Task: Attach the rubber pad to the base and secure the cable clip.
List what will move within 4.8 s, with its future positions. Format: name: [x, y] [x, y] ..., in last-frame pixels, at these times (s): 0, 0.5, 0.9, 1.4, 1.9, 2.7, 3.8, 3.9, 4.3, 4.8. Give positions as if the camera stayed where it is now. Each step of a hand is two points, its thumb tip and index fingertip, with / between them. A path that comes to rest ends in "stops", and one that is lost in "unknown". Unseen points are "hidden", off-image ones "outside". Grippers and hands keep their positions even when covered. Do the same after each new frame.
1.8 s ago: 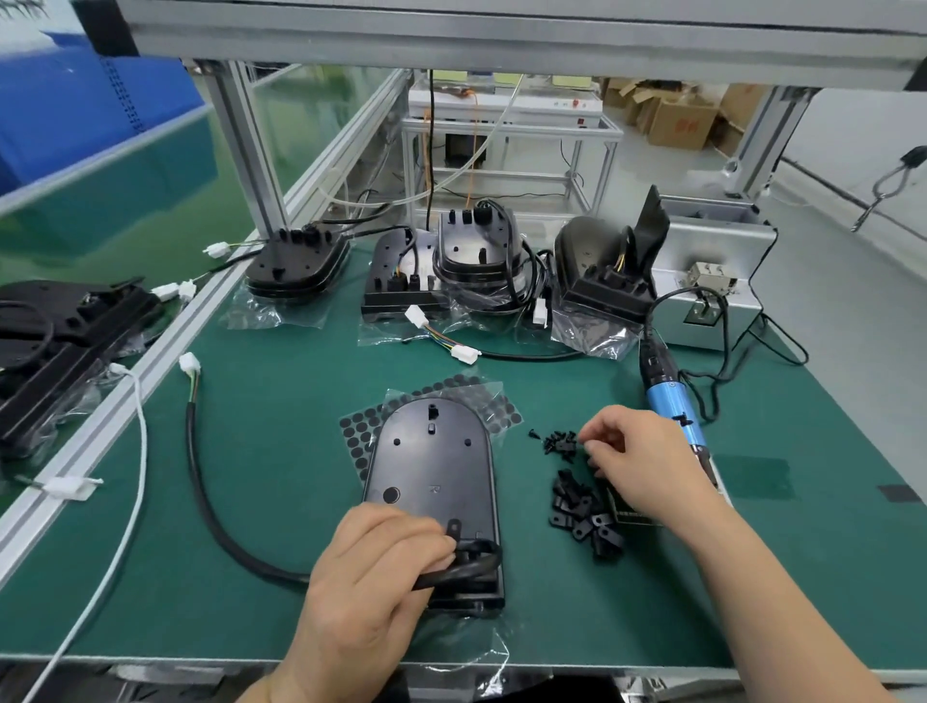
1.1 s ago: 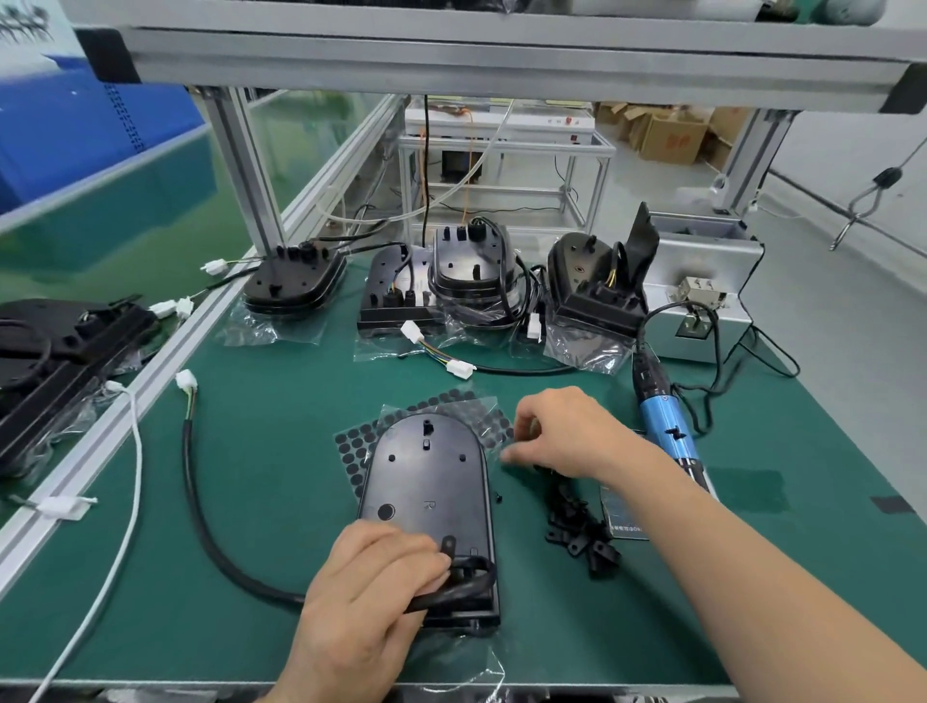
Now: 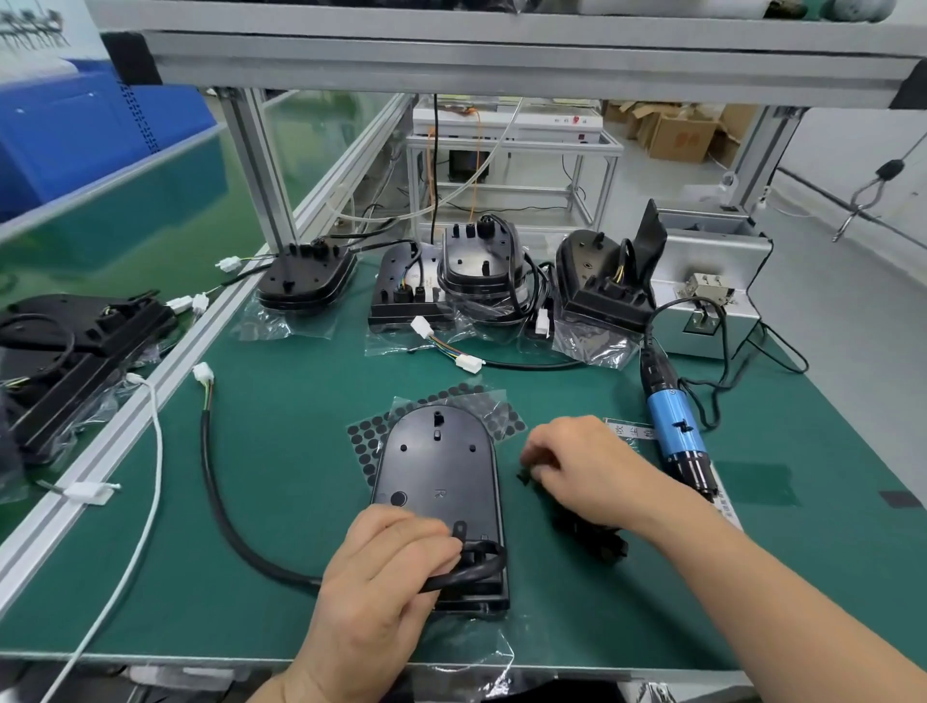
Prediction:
small black screw: [523, 477] [469, 508] [457, 531] [452, 537] [451, 542] [450, 551] [453, 548] [453, 550] hidden hidden
left hand: [441, 543]/[451, 537] [449, 543]/[454, 538] [433, 547]/[451, 542] [435, 547]/[449, 546] [447, 568]/[431, 526] [446, 569]/[435, 553] [447, 566]/[434, 551] [447, 565]/[434, 550] [450, 572]/[450, 548] [442, 566]/[450, 551]
right hand: [538, 463]/[523, 462] [477, 517]/[477, 513] [458, 530]/[462, 523] [454, 539]/[457, 521] [462, 543]/[468, 536] [456, 551]/[456, 555] [453, 551]/[458, 554] [453, 548]/[461, 552] [443, 539]/[454, 542] [442, 538]/[456, 539]

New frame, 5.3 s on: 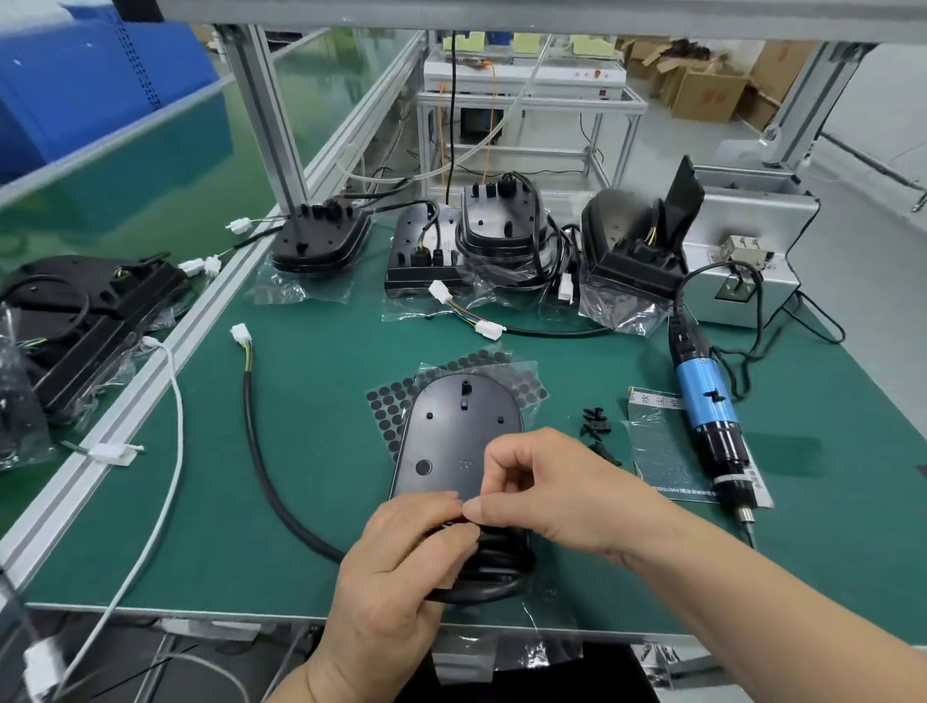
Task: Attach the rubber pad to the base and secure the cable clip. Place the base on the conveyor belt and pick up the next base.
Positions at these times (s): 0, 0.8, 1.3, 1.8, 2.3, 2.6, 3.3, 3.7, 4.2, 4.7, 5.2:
blue and black electric screwdriver: [707, 400] [710, 396] [619, 340] [603, 293] [551, 316] [525, 317] [510, 317] [494, 339] [514, 331] [700, 262] [719, 382]
left hand: [464, 534]/[473, 518] [455, 535]/[468, 515] [459, 534]/[470, 516] [447, 542]/[471, 520] [451, 537]/[470, 519] [451, 532]/[470, 518] [463, 528]/[474, 521] [455, 528]/[474, 524] [453, 526]/[467, 520] [452, 541]/[452, 499] [414, 508]/[395, 470]
right hand: [458, 512]/[490, 512] [674, 403]/[728, 378] [645, 280]/[577, 298] [530, 276]/[550, 263] [483, 307]/[505, 285] [448, 328]/[476, 314] [434, 335]/[458, 316] [419, 359]/[422, 304] [438, 352]/[458, 327] [648, 222]/[658, 223] [677, 386]/[743, 357]

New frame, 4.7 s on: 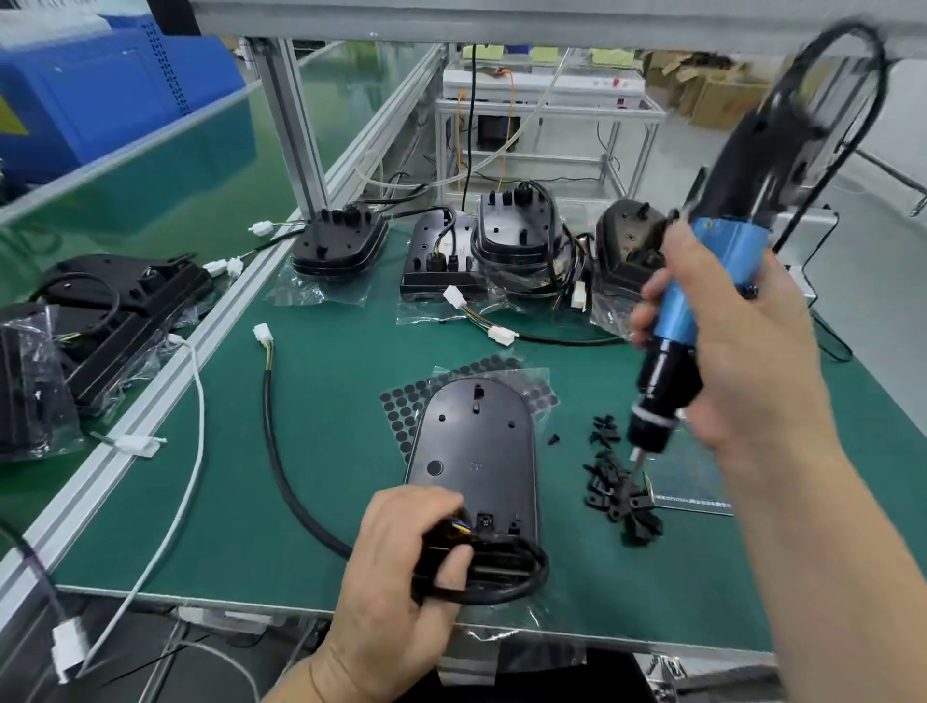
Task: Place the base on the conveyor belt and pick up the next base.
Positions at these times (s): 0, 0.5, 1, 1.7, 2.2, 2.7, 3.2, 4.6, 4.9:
black plastic base with cable: [474, 481] [475, 477] [474, 466] [56, 273] outside outside outside hidden hidden
black plastic base with cable: [339, 244] [339, 244] [339, 244] [339, 244] [339, 244] [339, 244] [339, 244] [335, 297] [438, 454]
black plastic base with cable: [26, 387] [26, 387] [26, 387] [26, 387] [26, 387] outside outside outside outside
blue and black electric screwdriver: [713, 275] [731, 394] stops
small black screw: [485, 522] [485, 522] [498, 495] [90, 299] hidden hidden hidden hidden hidden
left hand: [461, 541]/[463, 500] [425, 507]/[408, 469] [452, 447]/[418, 478] outside/[45, 276] outside outside outside [298, 262]/[307, 281] [303, 239]/[291, 198]
right hand: [663, 235]/[672, 235] [689, 397]/[758, 370] [537, 435]/[521, 407] [138, 262]/[101, 281] outside outside outside/[16, 431] [335, 279]/[378, 264] [447, 401]/[431, 372]

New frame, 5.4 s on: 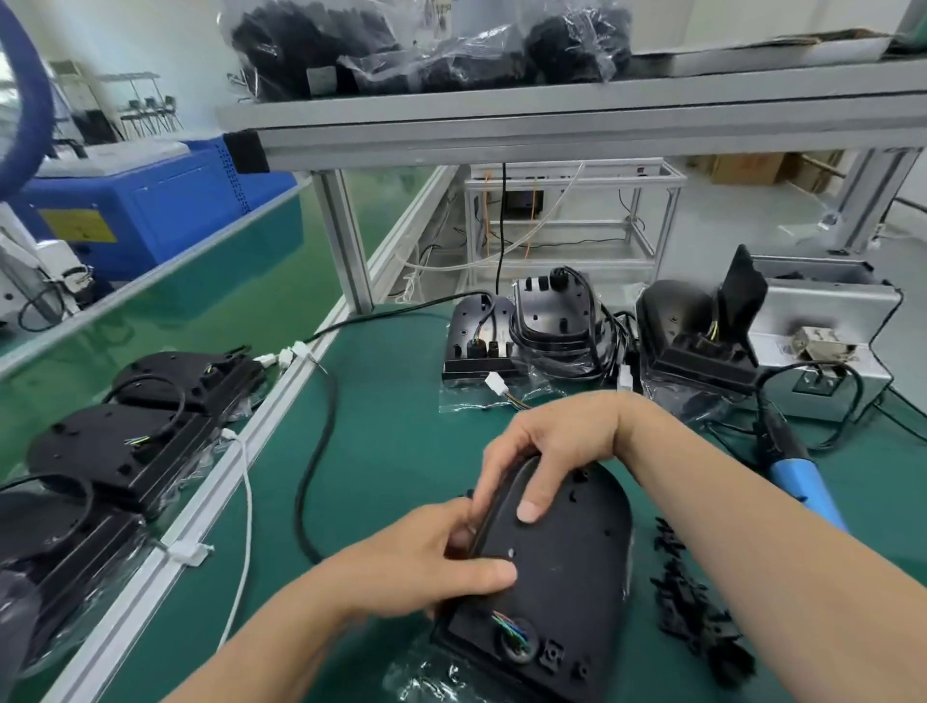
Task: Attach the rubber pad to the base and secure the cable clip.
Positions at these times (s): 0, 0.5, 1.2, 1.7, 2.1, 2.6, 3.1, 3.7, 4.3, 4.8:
black plastic base with cable: [547, 577] [532, 566] [525, 576] stops
sheet of round black rubber pads: [492, 491] [492, 491] [497, 457] [495, 455] [507, 455] [504, 460] [506, 458] [506, 457] [513, 459] [452, 509]
round black rubber pad: hidden hidden hidden hidden hidden hidden hidden hidden [559, 435] [512, 516]
left hand: [514, 563]/[506, 537] [511, 572]/[502, 549] [514, 406]/[518, 387] [531, 411]/[539, 404] [551, 418]/[554, 394] [550, 432]/[549, 410] [550, 432]/[550, 406] [547, 434]/[553, 404] [548, 433]/[552, 405] [493, 461]/[490, 450]
right hand: [517, 515]/[474, 502] [557, 450]/[566, 431] [555, 426]/[559, 408] [542, 419]/[541, 399] [554, 424]/[553, 407] [559, 432]/[558, 426] [560, 441]/[564, 439] [561, 441]/[567, 442] [566, 440]/[566, 444] [515, 511]/[519, 517]

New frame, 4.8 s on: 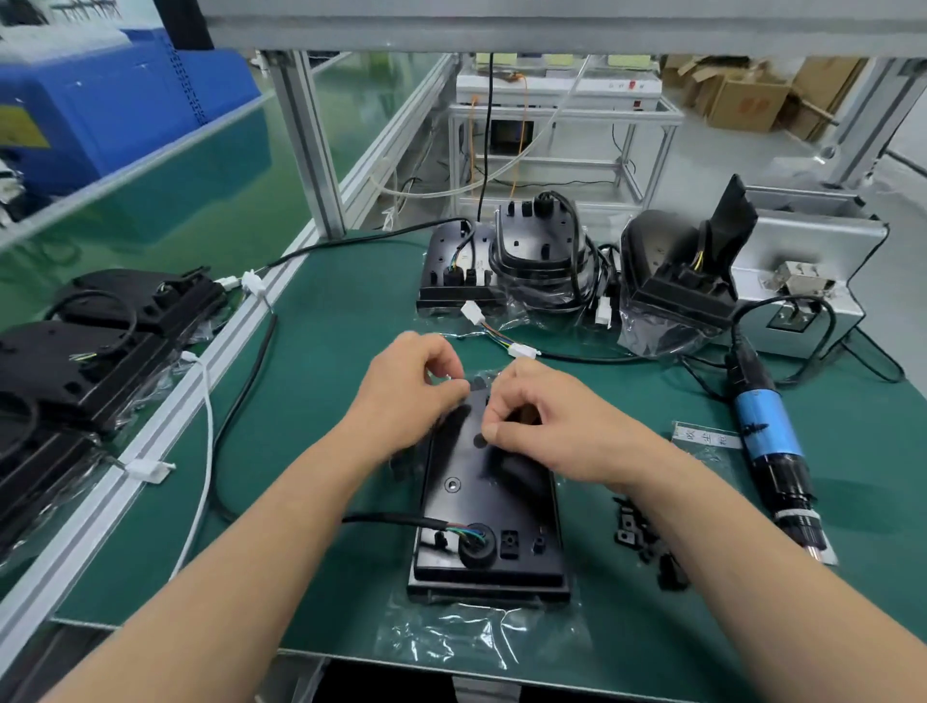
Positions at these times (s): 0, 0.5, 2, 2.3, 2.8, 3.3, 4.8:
black plastic base with cable: [492, 496] [488, 503] [488, 505] [490, 501] [489, 499] [493, 495] [519, 514]
round black rubber pad: [479, 439] [448, 483] [449, 486] [451, 484] [451, 484] hidden hidden
left hand: [463, 388]/[461, 376] [432, 489]/[421, 482] [449, 486]/[425, 476] [444, 489]/[424, 479] [428, 492]/[423, 481] [472, 485]/[422, 477] [510, 496]/[535, 481]
right hand: [483, 434]/[486, 439] [445, 471]/[452, 481] [450, 473]/[457, 481] [468, 450]/[465, 461] [462, 467]/[459, 460] [601, 412]/[594, 404] [631, 480]/[648, 485]

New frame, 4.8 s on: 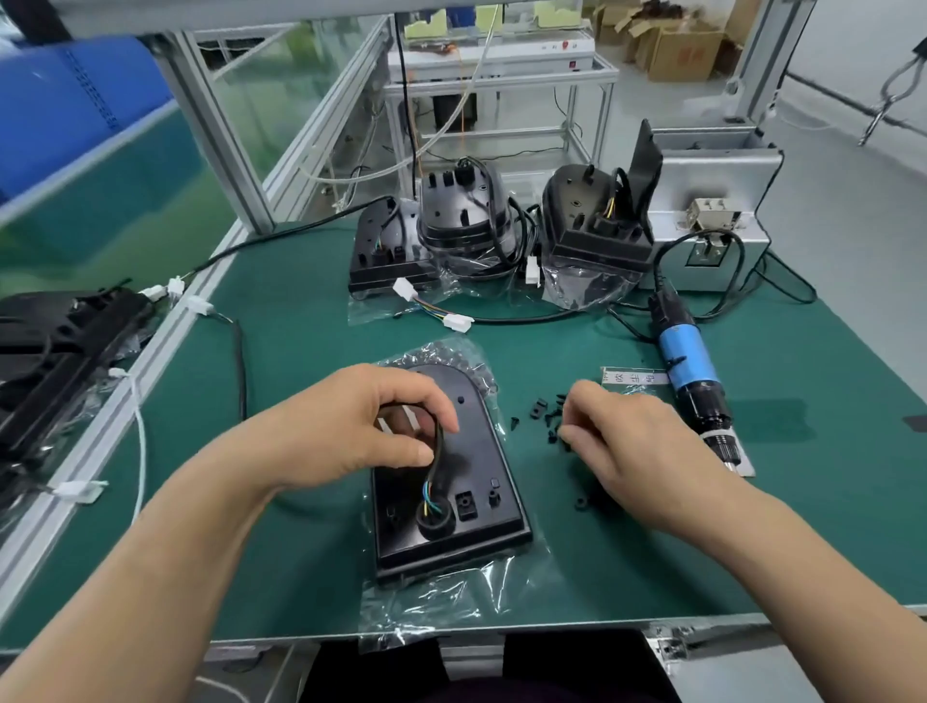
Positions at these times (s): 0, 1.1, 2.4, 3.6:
black plastic base with cable: [445, 471] [438, 486] stops
small black cable clip: hidden [440, 464] [469, 463] [456, 450]
left hand: [436, 456]/[455, 437] [425, 437]/[414, 451] [434, 434]/[422, 444] [475, 424]/[452, 437]
right hand: [556, 425]/[574, 426] [442, 471]/[438, 458] [475, 473]/[486, 467] [436, 475]/[473, 440]

